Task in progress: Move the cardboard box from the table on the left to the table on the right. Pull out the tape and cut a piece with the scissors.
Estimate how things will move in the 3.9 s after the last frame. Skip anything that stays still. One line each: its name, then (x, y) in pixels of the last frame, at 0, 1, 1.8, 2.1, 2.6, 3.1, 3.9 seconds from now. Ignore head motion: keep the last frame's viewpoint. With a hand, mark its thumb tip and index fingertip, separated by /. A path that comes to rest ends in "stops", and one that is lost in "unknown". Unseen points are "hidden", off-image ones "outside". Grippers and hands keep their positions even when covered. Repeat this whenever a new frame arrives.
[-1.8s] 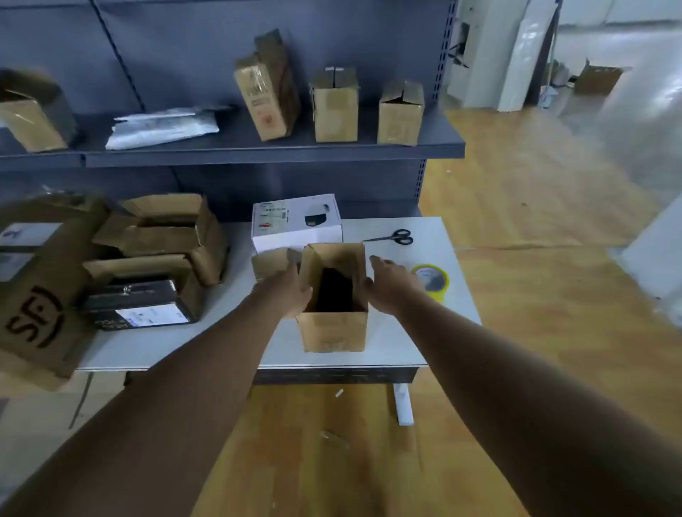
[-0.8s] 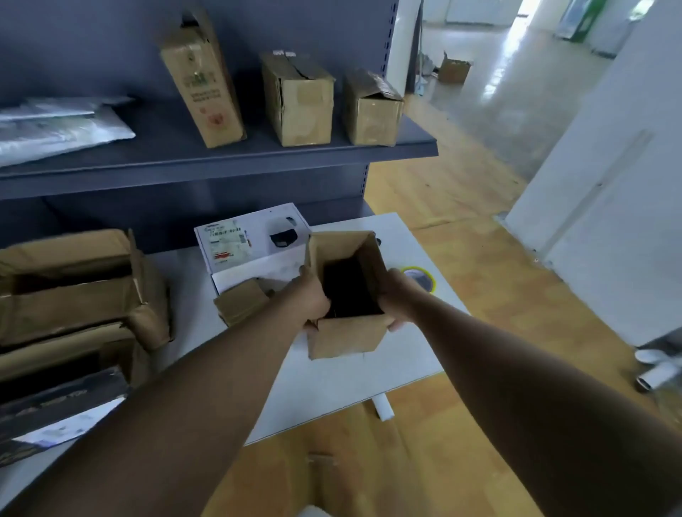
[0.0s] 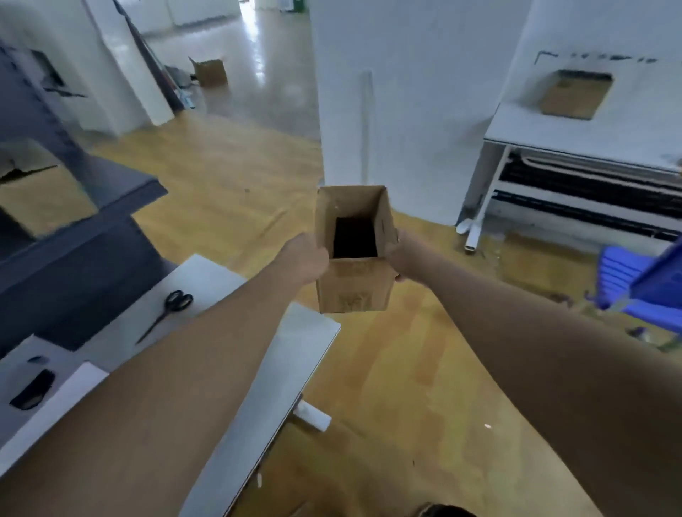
tall open brown cardboard box: (355, 252) (526, 158) (621, 113) (630, 106) (642, 91) (673, 91) outside
left hand: (317, 250)/(318, 262) (500, 144)/(503, 127) (602, 99)/(602, 92) (615, 91)/(616, 86) (627, 80)/(631, 74) (659, 82)/(661, 76) (680, 87)/(676, 87)
right hand: (388, 245)/(382, 250) (561, 154)/(563, 142) (655, 109)/(651, 105) (657, 106)/(657, 99) (671, 88)/(666, 86) outside outside

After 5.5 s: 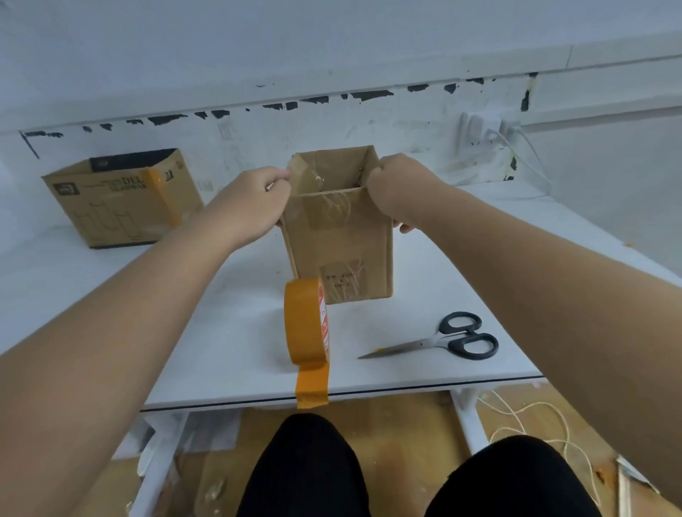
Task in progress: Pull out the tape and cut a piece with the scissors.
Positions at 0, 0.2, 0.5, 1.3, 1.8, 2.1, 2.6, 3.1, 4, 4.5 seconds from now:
orange tape roll: (307, 322) (307, 322) (307, 322) (309, 318) (308, 320) (312, 319) (308, 298) (304, 318) (303, 331) (303, 331)
left hand: (281, 175)/(292, 168) (282, 176)/(293, 167) (266, 162)/(264, 146) (300, 395)/(316, 400) (309, 399)/(323, 412) (303, 409)/(318, 430) (291, 427)/(306, 459) (300, 460)/(316, 488) (315, 410)/(326, 441) (316, 419)/(326, 451)
right hand: (381, 180)/(370, 188) (389, 183)/(381, 198) (378, 146)/(380, 132) (298, 342)/(314, 343) (306, 357)/(313, 349) (309, 354)/(318, 341) (299, 334)/(308, 320) (301, 353)/(311, 340) (343, 346)/(333, 317) (460, 333)/(443, 326)

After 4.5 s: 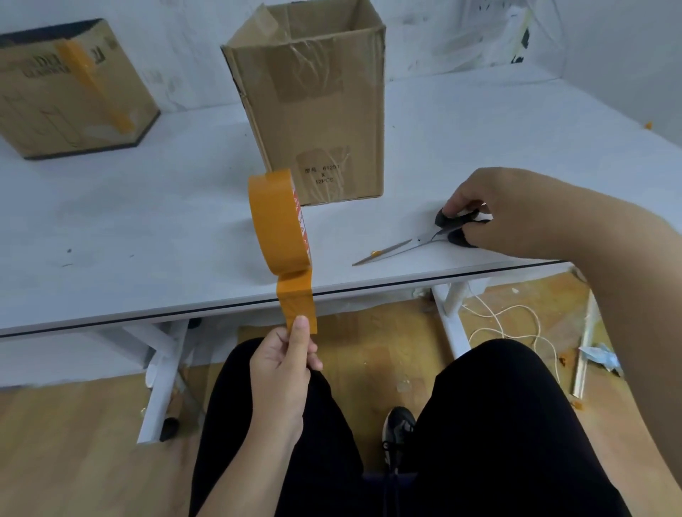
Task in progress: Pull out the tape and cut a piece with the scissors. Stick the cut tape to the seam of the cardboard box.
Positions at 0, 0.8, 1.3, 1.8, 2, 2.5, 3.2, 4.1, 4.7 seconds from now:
black-handled scissors: (432, 238) (430, 305) (383, 317) (362, 308) (368, 313) (451, 238) (429, 226) stops
small piece of orange tape: hidden hidden hidden hidden (301, 330) (280, 349) (229, 160) outside outside
left hand: (302, 319)/(315, 349) (313, 326)/(319, 338) (310, 330)/(317, 340) (313, 329)/(318, 336) (309, 334)/(315, 343) (271, 351)/(285, 361) (211, 170)/(226, 192) (283, 36)/outside (293, 57)/outside
right hand: (457, 224)/(438, 218) (456, 308)/(453, 298) (406, 338)/(407, 312) (370, 315)/(385, 301) (378, 317)/(389, 303) (481, 243)/(467, 223) (230, 165)/(248, 135) (295, 50)/(293, 64) (288, 55)/(297, 57)

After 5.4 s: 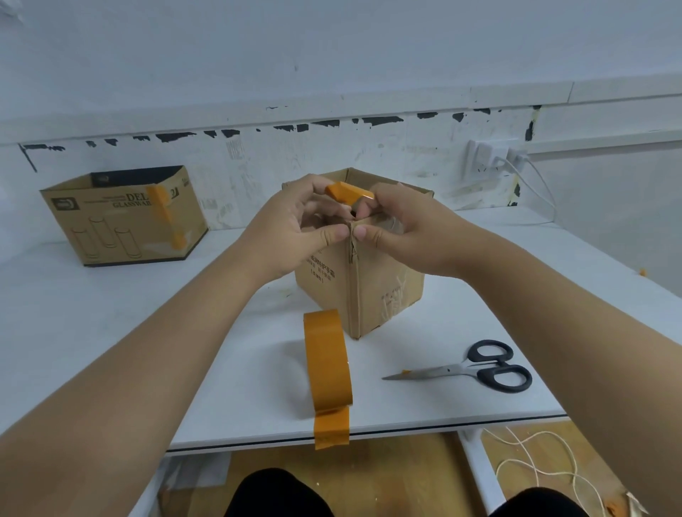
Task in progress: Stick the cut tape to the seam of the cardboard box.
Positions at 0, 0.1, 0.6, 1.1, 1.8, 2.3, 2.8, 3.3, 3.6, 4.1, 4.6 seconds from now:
small piece of orange tape: (348, 193) (349, 191) (351, 191) (359, 196) (353, 191) (352, 182) (344, 218) (355, 249) (350, 252) (349, 250) (348, 242)
left hand: (347, 231)/(347, 199) (350, 231)/(348, 198) (352, 237)/(350, 194) (354, 258)/(351, 195) (355, 246)/(346, 191) (347, 185)/(347, 190) (339, 223)/(337, 230) (348, 240)/(336, 226) (345, 248)/(345, 246) (339, 246)/(341, 251) (335, 240)/(341, 245)
right hand: (354, 228)/(360, 227) (351, 228)/(360, 225) (353, 229)/(360, 219) (349, 253)/(360, 221) (350, 238)/(358, 224) (351, 193)/(365, 157) (359, 203)/(360, 213) (358, 235)/(359, 245) (359, 238)/(358, 246) (360, 241)/(366, 245) (363, 234)/(364, 233)

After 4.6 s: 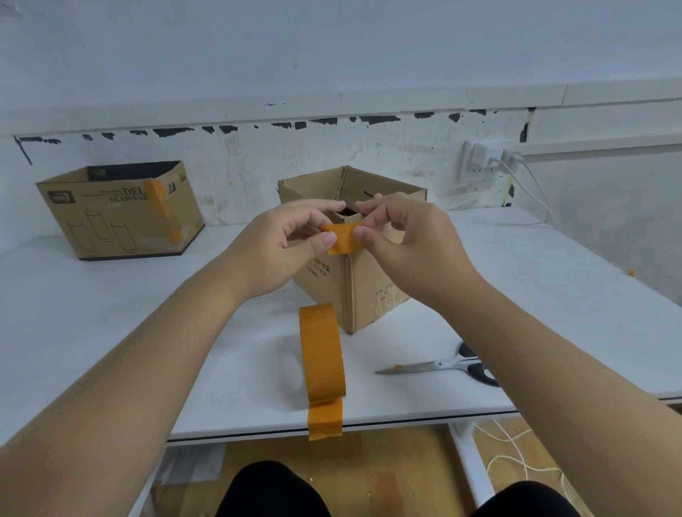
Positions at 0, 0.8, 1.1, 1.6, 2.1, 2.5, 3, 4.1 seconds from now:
left hand: (331, 236)/(337, 241) (335, 233)/(338, 226) (337, 231)/(338, 224) (336, 230)/(339, 208) (339, 217)/(347, 206) (337, 229)/(350, 203) (344, 236)/(348, 199) (337, 214)/(351, 199)
right hand: (358, 231)/(359, 230) (355, 225)/(360, 224) (354, 226)/(361, 225) (352, 224)/(363, 219) (347, 216)/(351, 216) (354, 238)/(353, 215) (350, 241)/(354, 212) (352, 215)/(350, 218)

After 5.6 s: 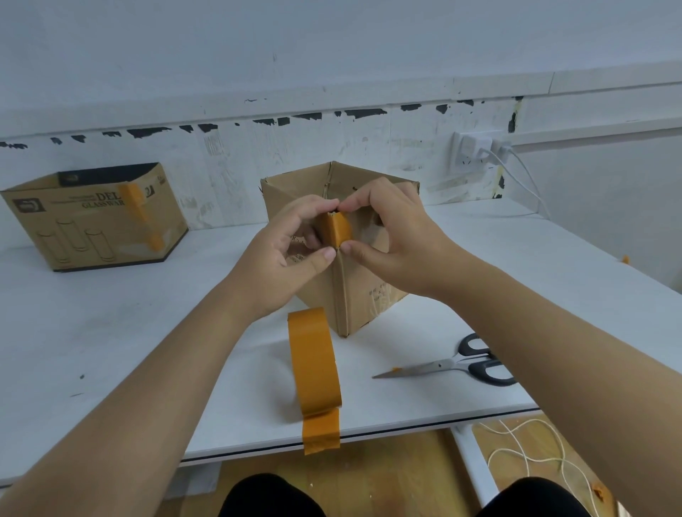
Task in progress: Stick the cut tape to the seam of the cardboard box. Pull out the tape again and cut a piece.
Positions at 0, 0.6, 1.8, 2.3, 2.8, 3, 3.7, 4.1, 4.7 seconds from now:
tall open brown cardboard box: (342, 254) (341, 255) (344, 251) (348, 247) (348, 248) (347, 247) (317, 236) (327, 243) (329, 247)
small piece of orange tape: (336, 229) (335, 227) (337, 227) (332, 220) (331, 221) (336, 220) (255, 207) (246, 207) (246, 209)
left hand: (332, 249)/(339, 203) (328, 232)/(337, 202) (334, 208)/(341, 188) (351, 227)/(342, 194) (345, 227)/(339, 197) (345, 226)/(347, 206) (257, 210)/(270, 199) (246, 207)/(262, 185) (276, 273)/(241, 220)
right hand: (343, 244)/(342, 210) (341, 228)/(340, 209) (337, 211)/(337, 211) (341, 211)/(339, 210) (347, 211)/(341, 194) (355, 216)/(341, 198) (387, 206)/(356, 177) (359, 238)/(332, 196) (358, 279)/(342, 210)

